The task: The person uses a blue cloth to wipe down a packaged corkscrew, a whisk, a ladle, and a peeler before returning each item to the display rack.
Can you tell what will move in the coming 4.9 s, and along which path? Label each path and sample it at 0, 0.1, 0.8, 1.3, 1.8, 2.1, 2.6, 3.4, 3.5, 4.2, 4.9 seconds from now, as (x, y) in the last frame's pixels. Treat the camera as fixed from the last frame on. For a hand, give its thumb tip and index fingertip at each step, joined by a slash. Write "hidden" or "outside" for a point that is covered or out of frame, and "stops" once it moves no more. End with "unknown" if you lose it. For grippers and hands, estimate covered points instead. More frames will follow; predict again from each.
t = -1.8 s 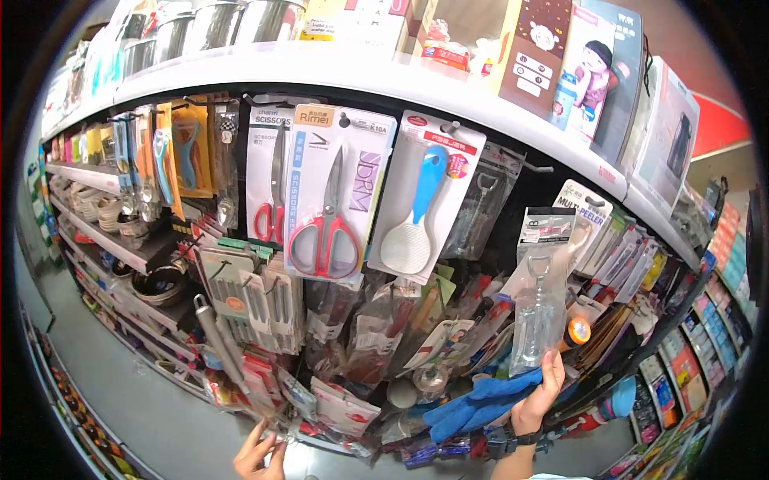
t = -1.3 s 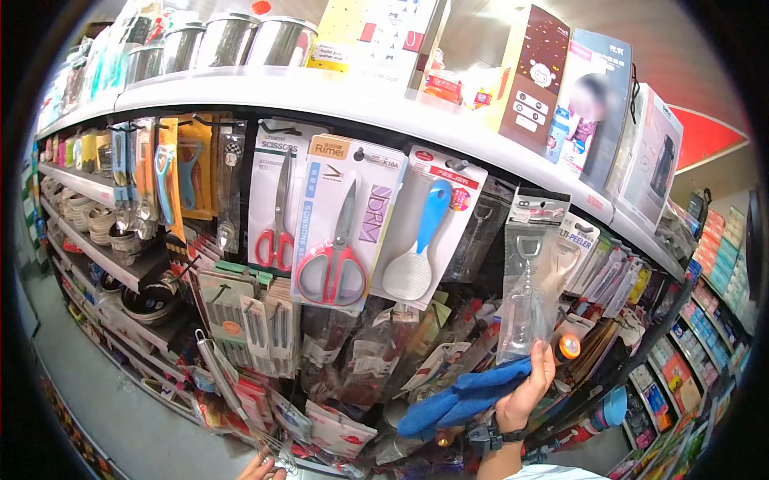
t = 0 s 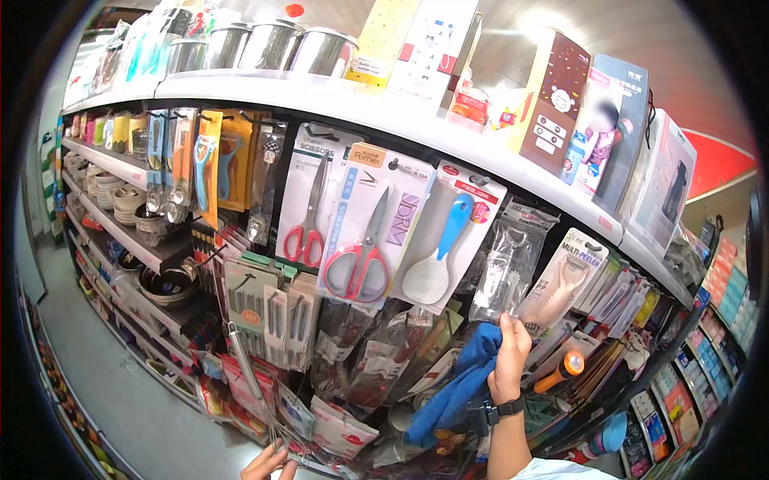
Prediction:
packaged metal corkscrew: (509, 264) (508, 262) (500, 257) (506, 265) (512, 269) (511, 271) (504, 273) (509, 270) (509, 272) (485, 256) hidden
steel whisk with tag: (255, 390) (254, 390) (253, 383) (310, 399) (330, 416) (318, 415) (299, 405) (300, 408) (301, 409) (464, 444) (610, 477)
blue cloth: (459, 384) (458, 383) (459, 364) (458, 380) (459, 389) (461, 386) (446, 378) (455, 372) (456, 373) (488, 469) outside
left hand: (293, 464)/(283, 450) (293, 466)/(282, 452) (276, 461)/(269, 444) (295, 466)/(293, 450) outside/(317, 465) (311, 477)/(305, 460) (294, 471)/(289, 455) (292, 470)/(285, 453) (293, 471)/(286, 454) outside/(430, 479) outside
right hand: (509, 316)/(499, 324) (505, 312)/(495, 320) (513, 293)/(503, 298) (505, 319)/(496, 319) (499, 329)/(491, 327) (497, 329)/(486, 325) (488, 309)/(482, 301) (496, 313)/(495, 301) (496, 314)/(495, 303) (498, 447)/(481, 442) (633, 470)/(630, 465)

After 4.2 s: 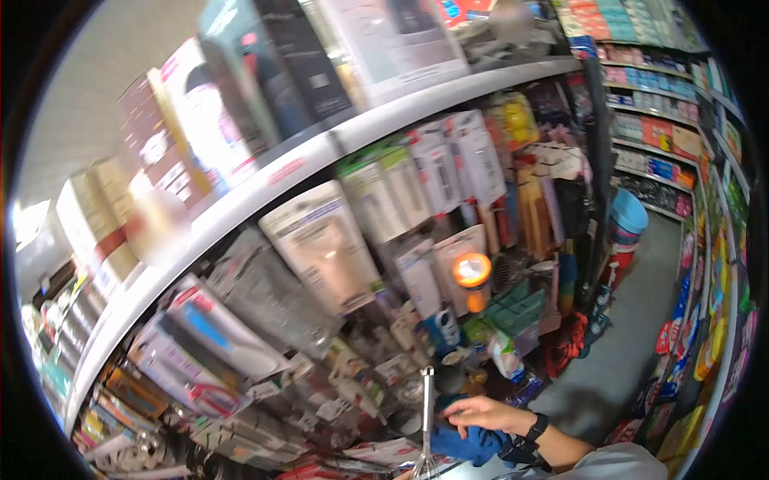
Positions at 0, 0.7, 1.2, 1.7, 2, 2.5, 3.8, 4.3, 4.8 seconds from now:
steel whisk with tag: (427, 432) (650, 312) (648, 244) (619, 205) (615, 187) (601, 113) (576, 110) (564, 118) (563, 118)
blue cloth: (466, 442) (664, 310) (665, 245) (624, 202) (628, 195) (614, 132) (598, 146) (596, 164) (592, 168)
left hand: outside (612, 357)/(615, 351) (622, 276)/(625, 272) (616, 247)/(613, 243) (629, 223)/(625, 221) (631, 229)/(625, 224) (626, 240)/(620, 235) (624, 241)/(618, 237) (625, 234)/(619, 230)
right hand: (453, 420)/(441, 419) (672, 282)/(664, 278) (668, 220)/(665, 219) (624, 179)/(616, 186) (618, 185)/(609, 186) (601, 109)/(591, 110) (583, 111)/(577, 110) (576, 137)/(568, 132) (573, 142)/(567, 134)

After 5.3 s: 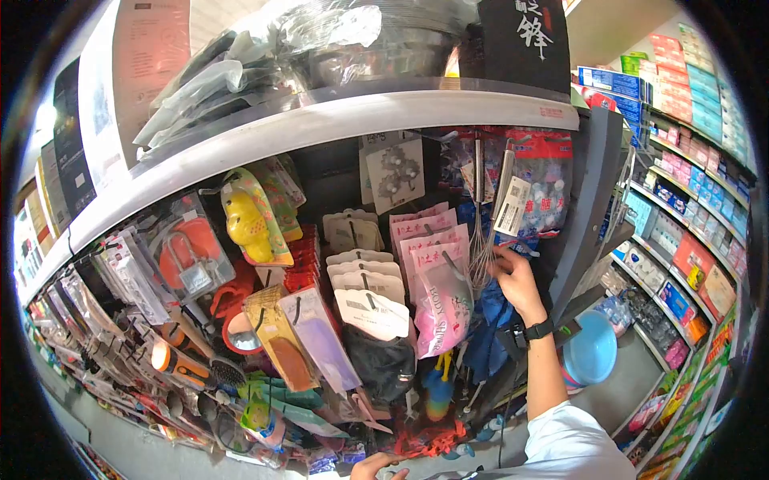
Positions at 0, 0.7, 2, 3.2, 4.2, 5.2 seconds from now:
blue cloth: (490, 330) (489, 334) outside (197, 450) (206, 423) (153, 401)
left hand: (408, 472)/(403, 462) outside/(422, 471) outside (150, 458)/(148, 452) (149, 461)/(151, 459) (145, 466)/(148, 463)
right hand: (487, 266)/(487, 249) (491, 271)/(491, 251) (231, 479)/outside (187, 451)/(189, 434) (198, 418)/(202, 407) (149, 394)/(152, 384)

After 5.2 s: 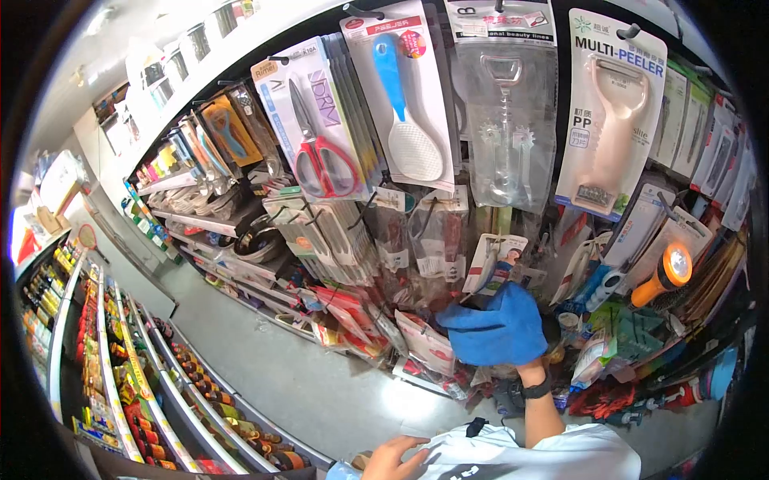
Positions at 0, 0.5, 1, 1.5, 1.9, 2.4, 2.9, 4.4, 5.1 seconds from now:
blue cloth: (495, 329) (539, 382) (563, 427) (569, 427) (564, 414) (561, 399) (473, 415) (425, 418) (431, 411)
black-handled ladle in clear bag: (519, 288) (519, 288) (526, 279) (527, 290) (520, 325) (510, 376) (441, 401) (400, 424) (329, 414)
left hand: (426, 454)/(426, 443) (479, 393)/(487, 368) (544, 277)/(517, 236) (546, 269)/(539, 261) (544, 301)/(540, 290) (505, 390)/(506, 372) (432, 418)/(425, 406) (372, 430)/(369, 426) (264, 420)/(262, 415)
right hand: (494, 316)/(497, 297) (537, 371)/(530, 356) (554, 432)/(538, 422) (559, 441)/(546, 434) (561, 409)/(545, 404) (534, 397)/(536, 386) (450, 424)/(453, 417) (410, 431)/(413, 425) (419, 420)/(415, 416)

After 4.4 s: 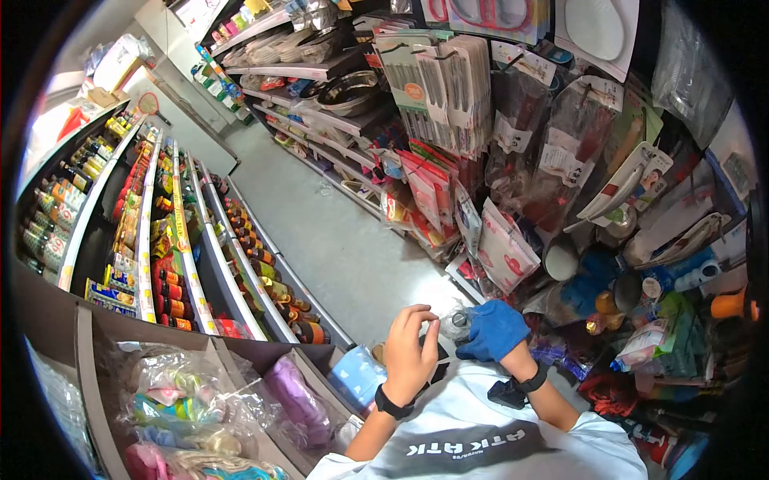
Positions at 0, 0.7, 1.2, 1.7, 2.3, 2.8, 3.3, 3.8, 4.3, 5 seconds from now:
blue cloth: (493, 330) (495, 324) (472, 328) (460, 333) (509, 318) (513, 316) (524, 309) (522, 315) (509, 330) (563, 343)
black-handled ladle in clear bag: (454, 326) (400, 290) (366, 260) (365, 285) (412, 299) (415, 296) (428, 295) (445, 283) (434, 284) (554, 276)
left hand: (437, 325)/(434, 319) (318, 280)/(317, 273) (239, 254)/(260, 222) (210, 265)/(225, 242) (276, 307)/(272, 297) (308, 319)/(312, 312) (332, 332)/(326, 325) (333, 315)/(286, 259) (404, 277)/(394, 256) (580, 290)/(580, 257)
right hand: (471, 339)/(476, 333) (479, 329)/(477, 323) (459, 340)/(460, 337) (440, 333)/(441, 324) (502, 308)/(502, 301) (504, 304)/(506, 300) (515, 298)/(519, 287) (530, 295)/(526, 290) (515, 303)/(508, 297) (573, 325)/(567, 315)

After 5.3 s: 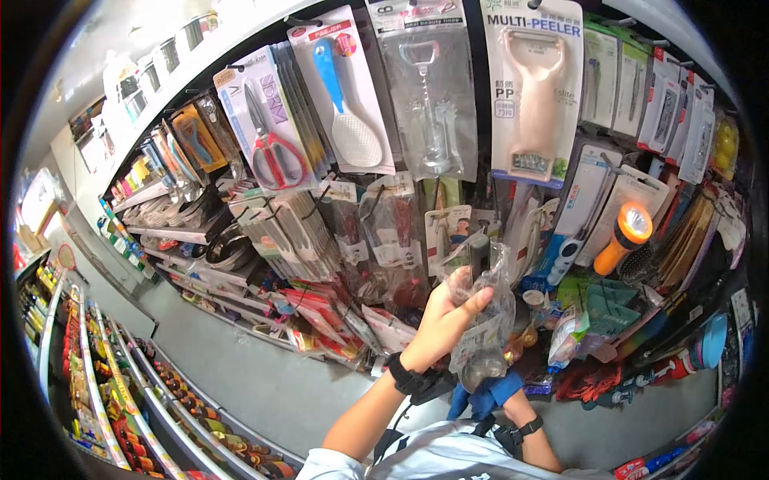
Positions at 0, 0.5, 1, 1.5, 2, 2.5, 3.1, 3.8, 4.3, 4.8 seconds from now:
blue cloth: (487, 395) (487, 395) (474, 387) (481, 395) (493, 359) (521, 403) (540, 410) (520, 403) (499, 386) (481, 400)
black-handled ladle in clear bag: (483, 312) (494, 307) (482, 294) (483, 270) (485, 278) (485, 270) (478, 280) (488, 273) stops
left hand: (492, 294)/(487, 269) (505, 268)/(507, 259) (495, 238)/(490, 229) (489, 225)/(477, 214) (483, 276)/(480, 255) (482, 228)/(487, 222) (459, 233)/(455, 227) (489, 270)/(474, 247) (428, 276)/(417, 262) (428, 294)/(434, 291)
right hand: (485, 378)/(481, 370) (490, 378)/(486, 369) (475, 373)/(471, 363) (486, 377)/(483, 368) (496, 353)/(492, 342) (524, 374)/(521, 367) (544, 400)/(541, 397) (524, 398)/(519, 396) (494, 386)/(487, 382) (490, 391)/(484, 384)

